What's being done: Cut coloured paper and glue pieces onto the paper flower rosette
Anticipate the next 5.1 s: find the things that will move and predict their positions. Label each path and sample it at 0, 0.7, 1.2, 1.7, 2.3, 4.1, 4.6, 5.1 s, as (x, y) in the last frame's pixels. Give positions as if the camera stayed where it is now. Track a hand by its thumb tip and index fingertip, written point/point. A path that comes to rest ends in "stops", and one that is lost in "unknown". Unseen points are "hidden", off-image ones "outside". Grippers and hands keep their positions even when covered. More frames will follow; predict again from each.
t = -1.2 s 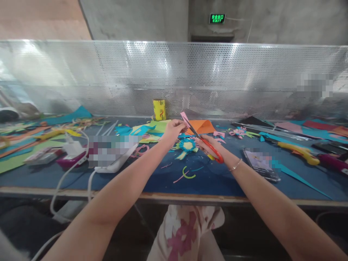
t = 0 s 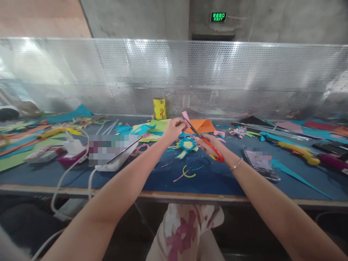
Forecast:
pink paper strip: (186, 117) (186, 117) (185, 118) (185, 117) (186, 118) (185, 118) (184, 119) (194, 129)
left hand: (186, 125)/(187, 127) (187, 125)/(188, 127) (185, 123)/(186, 125) (186, 124)/(186, 125) (186, 126)/(187, 127) (186, 125)/(187, 126) (185, 123)/(185, 125) (194, 136)/(193, 138)
right hand: (195, 140)/(200, 145) (195, 142)/(199, 145) (198, 137)/(200, 143) (196, 140)/(201, 146) (196, 140)/(201, 146) (195, 141)/(201, 145) (206, 142)/(209, 137) (204, 136)/(204, 137)

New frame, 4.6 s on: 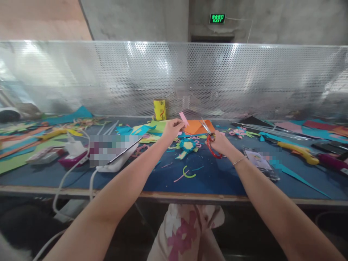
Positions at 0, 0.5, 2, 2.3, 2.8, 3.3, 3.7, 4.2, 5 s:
pink paper strip: (184, 120) (194, 130) (204, 133) (194, 141) (194, 135) (196, 135) (198, 135) (196, 135) (205, 135)
red-handled scissors: (210, 139) (211, 148) stops
paper flower rosette: (188, 145) (188, 145) (183, 123) (181, 117) (186, 122) (189, 124) (190, 123) (188, 123) (188, 126)
left hand: (185, 124)/(185, 126) (194, 137)/(193, 138) (184, 125)/(179, 123) (182, 120)/(177, 120) (188, 124)/(182, 124) (191, 126)/(186, 125) (192, 125)/(188, 124) (191, 125)/(185, 124) (191, 129)/(186, 126)
right hand: (206, 142)/(209, 137) (204, 137)/(204, 138) (205, 135)/(206, 136) (195, 143)/(197, 144) (195, 137)/(194, 138) (195, 136)/(195, 136) (196, 136)/(196, 137) (196, 137)/(196, 135) (203, 135)/(203, 137)

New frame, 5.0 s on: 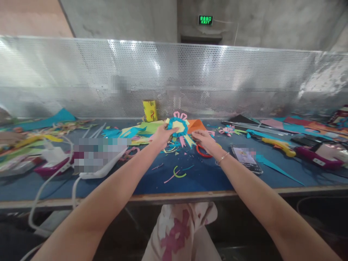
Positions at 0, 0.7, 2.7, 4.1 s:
pink paper strip: (195, 135) (185, 147) (211, 171) (219, 178)
paper flower rosette: (178, 127) (183, 132) (173, 145) (173, 145)
yellow hot glue gun: (281, 146) (281, 146) (281, 146) (239, 157)
left hand: (181, 129)/(176, 126) (185, 134)/(181, 132) (215, 198)/(218, 184) (218, 193)/(224, 189)
right hand: (193, 135)/(193, 136) (183, 148)/(186, 145) (274, 138)/(279, 141) (246, 168)/(248, 158)

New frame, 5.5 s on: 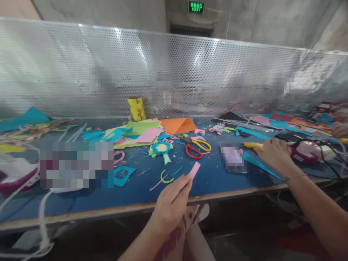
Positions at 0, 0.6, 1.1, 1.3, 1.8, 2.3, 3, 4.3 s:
pink paper strip: (194, 171) (180, 153) (181, 130) (176, 137) (170, 140) (171, 136) (172, 135) (166, 142)
paper flower rosette: (162, 147) (162, 147) (162, 147) (161, 147) (159, 147) (161, 142) (168, 134) (153, 127)
left hand: (186, 191)/(192, 179) (185, 190)/(186, 168) (163, 146)/(155, 142) (163, 150)/(154, 144) (161, 149)/(153, 141) (161, 141)/(155, 132) (164, 138)/(159, 132) (157, 133)/(154, 131)

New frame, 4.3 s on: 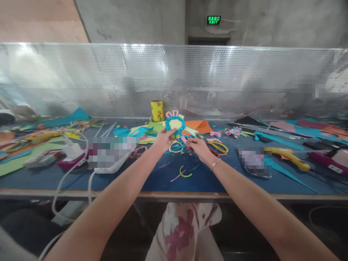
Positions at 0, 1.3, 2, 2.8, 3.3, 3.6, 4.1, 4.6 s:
paper flower rosette: (175, 125) (181, 129) (181, 129) (181, 126) stops
left hand: (178, 130)/(175, 128) (183, 134)/(181, 132) (184, 134)/(181, 131) (182, 131)/(179, 128) stops
right hand: (187, 144)/(187, 146) (189, 142)/(190, 139) (189, 142)/(192, 140) (188, 142)/(190, 136) (187, 143)/(188, 135) (186, 145)/(187, 137) (186, 147)/(185, 138) (188, 139)/(187, 136)

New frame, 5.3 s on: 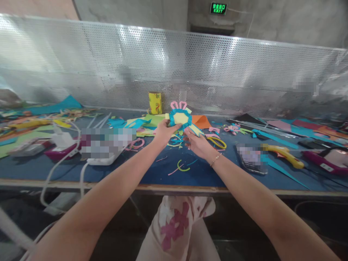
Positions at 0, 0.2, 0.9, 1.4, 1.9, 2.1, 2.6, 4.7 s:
pink paper strip: (187, 131) (186, 131) (187, 133) (185, 135) (185, 148) (185, 147) (185, 149) (177, 155)
paper flower rosette: (181, 118) (181, 117) (180, 117) (179, 119) (184, 131) (185, 132) (185, 134) (183, 142)
left hand: (182, 125)/(179, 121) (182, 126)/(179, 121) (182, 125)/(178, 120) (183, 129)/(178, 123) (186, 140)/(183, 134) (186, 139)/(183, 134) (184, 143)/(182, 134) (182, 143)/(182, 139)
right hand: (187, 132)/(186, 131) (187, 133)/(186, 131) (187, 136)/(184, 130) (189, 130)/(187, 131) (183, 139)/(187, 131) (185, 140)/(189, 131) (186, 140)/(190, 132) (208, 136)/(207, 132)

